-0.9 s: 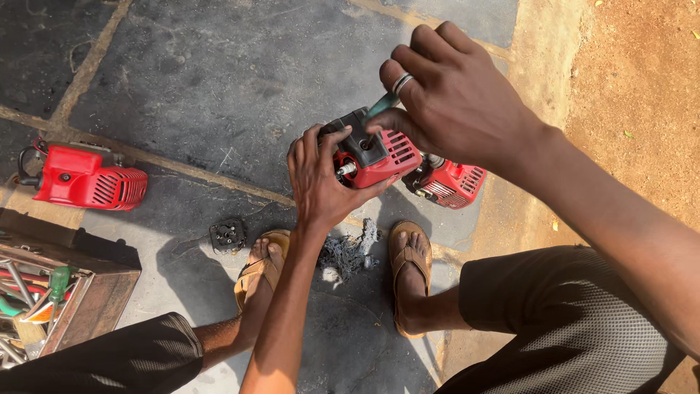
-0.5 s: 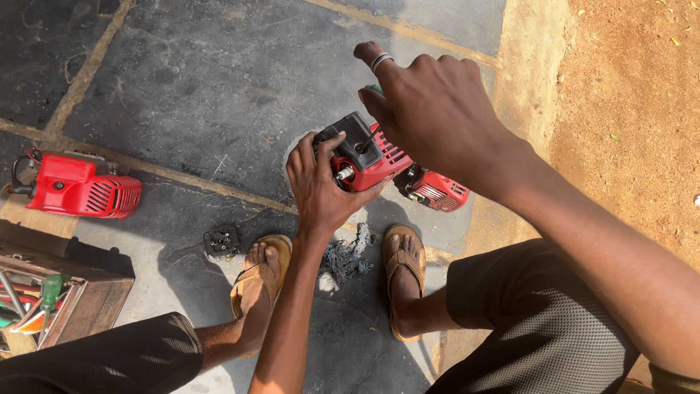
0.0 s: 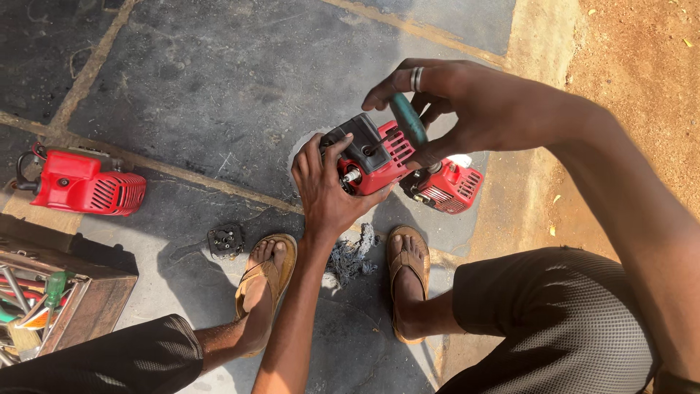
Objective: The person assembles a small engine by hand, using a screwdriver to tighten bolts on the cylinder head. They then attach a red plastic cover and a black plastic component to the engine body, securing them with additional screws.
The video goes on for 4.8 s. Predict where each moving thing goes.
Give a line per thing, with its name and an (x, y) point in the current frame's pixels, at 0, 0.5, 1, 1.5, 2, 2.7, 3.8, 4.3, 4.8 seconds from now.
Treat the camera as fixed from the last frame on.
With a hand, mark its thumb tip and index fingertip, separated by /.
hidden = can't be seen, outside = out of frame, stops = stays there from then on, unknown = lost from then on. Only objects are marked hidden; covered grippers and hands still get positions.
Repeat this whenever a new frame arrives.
small engine with red and black cover: (370, 156) (366, 160) (365, 162) (375, 171) (380, 174) (376, 171) (388, 177) stops
teal T-handle screwdriver: (404, 121) (399, 135) (378, 102) (397, 132) (417, 164) (401, 164) (429, 208) (431, 199) (430, 196)
left hand: (390, 190)/(347, 136) (393, 192)/(350, 137) (391, 189)/(348, 139) (396, 196)/(354, 145) (396, 197)/(359, 150) (396, 204)/(364, 155) (401, 226)/(383, 169) (402, 221)/(385, 167) (400, 216)/(381, 161)
right hand: (406, 163)/(364, 104) (421, 156)/(395, 121) (364, 103)/(399, 116) (372, 120)/(350, 138) (364, 126)/(360, 147) (413, 100)/(407, 104) (438, 229)/(453, 215) (430, 206)/(443, 205) (445, 215)/(445, 199)

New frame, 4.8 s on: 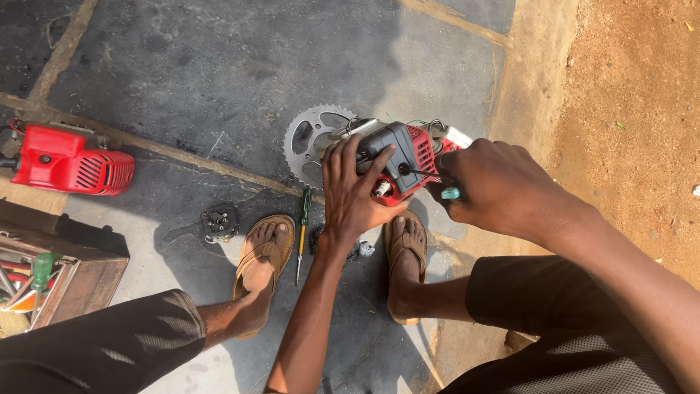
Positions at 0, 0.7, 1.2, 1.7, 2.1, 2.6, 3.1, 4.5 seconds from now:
small engine with red and black cover: (392, 161) (357, 123) (347, 129) (353, 131) (344, 137) (329, 149) (339, 152) (368, 147)
teal T-handle screwdriver: (443, 183) (454, 112) (445, 105) (466, 112) (430, 211) (406, 277) (381, 273) (342, 268)
left hand: (405, 203)/(390, 146) (386, 145)/(344, 108) (376, 139)/(338, 106) (376, 141)/(342, 87) (344, 134)/(315, 93) (311, 152)/(282, 113) (300, 156)/(290, 132) (332, 124)/(344, 131)
right hand: (459, 202)/(458, 186) (438, 124)/(443, 115) (434, 105)/(449, 108) (452, 113)/(447, 87) (445, 231)/(439, 216) (419, 287)/(410, 272) (410, 282)/(381, 263) (400, 121)/(398, 136)

